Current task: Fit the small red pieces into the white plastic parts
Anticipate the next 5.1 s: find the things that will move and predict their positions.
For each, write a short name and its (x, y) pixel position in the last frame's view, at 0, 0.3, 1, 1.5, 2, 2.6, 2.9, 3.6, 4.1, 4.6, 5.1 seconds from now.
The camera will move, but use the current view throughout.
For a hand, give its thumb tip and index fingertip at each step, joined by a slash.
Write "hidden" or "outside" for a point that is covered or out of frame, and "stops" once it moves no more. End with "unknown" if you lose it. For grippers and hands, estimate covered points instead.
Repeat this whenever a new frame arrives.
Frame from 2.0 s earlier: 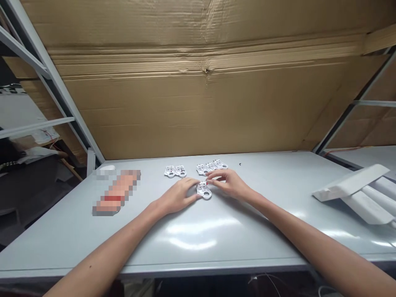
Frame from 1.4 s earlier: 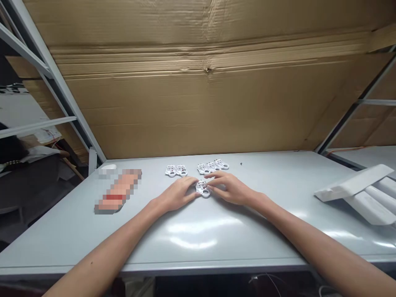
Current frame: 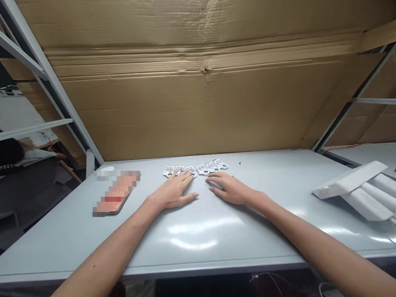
white plastic part with ring hole: (203, 169) (203, 169) (203, 181) (199, 186) (200, 187) (201, 187) (201, 187) (201, 188) stops
small red piece: hidden hidden hidden hidden (232, 176) (228, 168) (212, 173) (211, 172) (210, 173) (204, 182) hidden
left hand: (199, 195)/(197, 177) (193, 188)/(189, 172) (189, 182)/(180, 170) (198, 194)/(197, 177) (197, 193)/(199, 180) (197, 193)/(197, 180) (197, 193)/(197, 181) (197, 193)/(197, 181) (198, 194)/(198, 183) stops
right hand: (210, 187)/(204, 184) (209, 186)/(203, 174) (208, 191)/(200, 184) (219, 179)/(212, 173) (234, 178)/(235, 181) (228, 170)/(229, 172) (212, 175)/(211, 176) (213, 171)/(212, 172) (210, 173)/(209, 177) (207, 188)/(204, 191) (208, 187)/(202, 189)

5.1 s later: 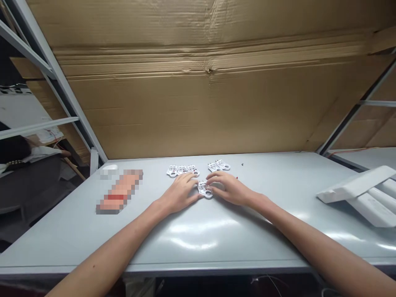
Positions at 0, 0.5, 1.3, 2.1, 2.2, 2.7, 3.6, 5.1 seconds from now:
white plastic part with ring hole: (205, 190) (204, 189) (207, 177) (205, 173) stops
white plastic part with ring hole: (214, 167) (214, 167) (214, 167) (214, 167) (214, 167) (216, 167) (221, 172) (202, 188)
left hand: (203, 196)/(201, 186) (201, 196)/(200, 186) (204, 194)/(200, 178) (200, 190)/(199, 179) (200, 190)/(200, 180) (197, 190)/(198, 180) (195, 188)/(196, 181) (201, 197)/(201, 183)
right hand: (210, 187)/(204, 189) (210, 187)/(204, 191) (213, 181)/(207, 173) (209, 190)/(203, 185) (208, 190)/(201, 182) (220, 178)/(211, 172) (217, 177)/(213, 167) (219, 181)/(219, 186)

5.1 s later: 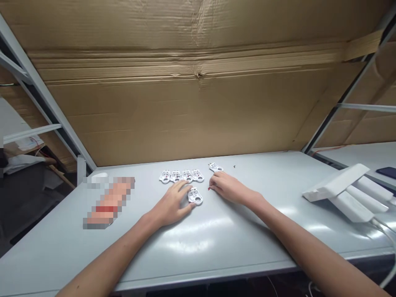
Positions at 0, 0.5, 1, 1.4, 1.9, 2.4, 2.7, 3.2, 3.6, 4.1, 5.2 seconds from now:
white plastic part with ring hole: (195, 196) (195, 197) (194, 199) (195, 197) (195, 198) (195, 199) (197, 199) (195, 199) (195, 199) (193, 197) (210, 176)
small red piece: (209, 189) (205, 190) (202, 193) (203, 194) (200, 180) (197, 190) hidden hidden hidden hidden hidden
left hand: (194, 204)/(194, 188) (193, 203)/(196, 190) (194, 204)/(196, 192) (194, 203)/(196, 192) (193, 203)/(195, 193) (194, 204)/(197, 196) (196, 205)/(198, 197) (195, 205)/(198, 194) (194, 205)/(196, 196) (192, 202)/(193, 189) (187, 194)/(190, 186)
right hand: (212, 185)/(212, 190) (207, 190)/(207, 193) (205, 191)/(204, 193) (205, 191)/(205, 195) (201, 185)/(198, 183) (200, 192)/(197, 194) (201, 195)/(196, 198) (201, 197)/(196, 202) (201, 201)/(194, 204) (207, 189)/(200, 182) (213, 184)/(207, 180)

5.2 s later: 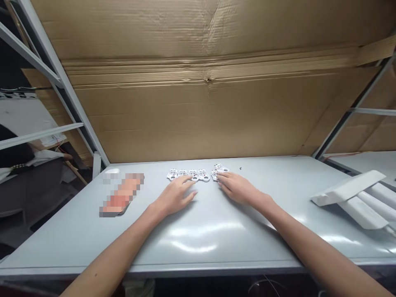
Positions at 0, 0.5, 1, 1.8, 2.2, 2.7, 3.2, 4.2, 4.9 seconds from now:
white plastic part with ring hole: (221, 167) (221, 167) (219, 168) (230, 170) (197, 191) stops
small red piece: (234, 181) (234, 181) (234, 181) (234, 181) (234, 181) (233, 183) (233, 179) (214, 174) (209, 180)
left hand: (194, 191)/(196, 184) (182, 186)/(181, 178) (183, 187)/(182, 180) (182, 186)/(182, 179) (186, 184)/(190, 180) (195, 196)/(203, 191) (193, 192)/(196, 181) (194, 193)/(197, 187) (197, 197)/(199, 188)
right hand: (219, 183)/(214, 180) (212, 188)/(207, 178) (224, 176)/(216, 168) (227, 176)/(223, 168) (199, 197)/(195, 188) (235, 184)/(239, 186) (238, 181)/(237, 183) (214, 176)/(215, 175) (210, 178)/(209, 179)

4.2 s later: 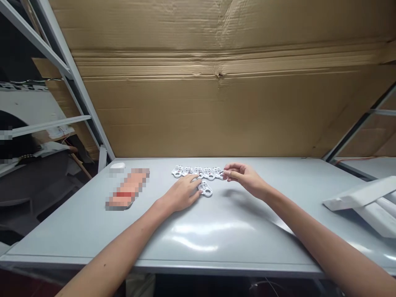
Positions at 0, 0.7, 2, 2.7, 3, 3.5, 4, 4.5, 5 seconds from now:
small red piece: (224, 172) (218, 177) (216, 176) (217, 174) (216, 175) (216, 177) (215, 180) hidden hidden
left hand: (201, 191)/(204, 185) (204, 194)/(205, 185) (207, 195)/(211, 185) (204, 191)/(209, 183) (210, 193)/(208, 185) (205, 189)/(208, 184) (209, 195)/(206, 186) (211, 197)/(209, 188) (208, 194)/(211, 187)
right hand: (223, 174)/(223, 173) (218, 176)/(216, 177) (218, 182)/(215, 176) (217, 175)/(215, 176) (216, 177)/(212, 179) (216, 178)/(215, 185) (217, 182)/(213, 185) (214, 181)/(212, 184) (214, 186)/(210, 191)

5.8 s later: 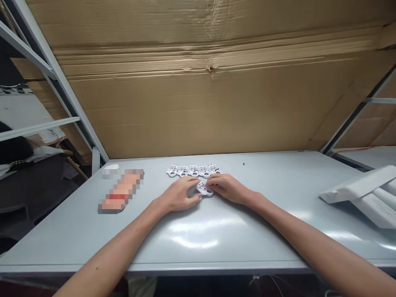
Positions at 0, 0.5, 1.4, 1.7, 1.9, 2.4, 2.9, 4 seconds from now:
white plastic part with ring hole: (205, 189) (203, 190) (199, 190) (206, 190) (224, 165) (224, 166) stops
left hand: (201, 195)/(205, 186) (206, 198)/(205, 185) (188, 181)/(188, 180) (178, 174)/(178, 167) (182, 179)/(180, 166) (190, 183)/(187, 170) (196, 189)/(195, 173) (202, 194)/(198, 177)
right hand: (209, 187)/(204, 193) (209, 187)/(203, 192) (201, 202)/(192, 183) (206, 195)/(197, 183) (223, 171)/(217, 159) (224, 171)/(219, 160) (209, 184)/(206, 170) (210, 192)/(207, 176)

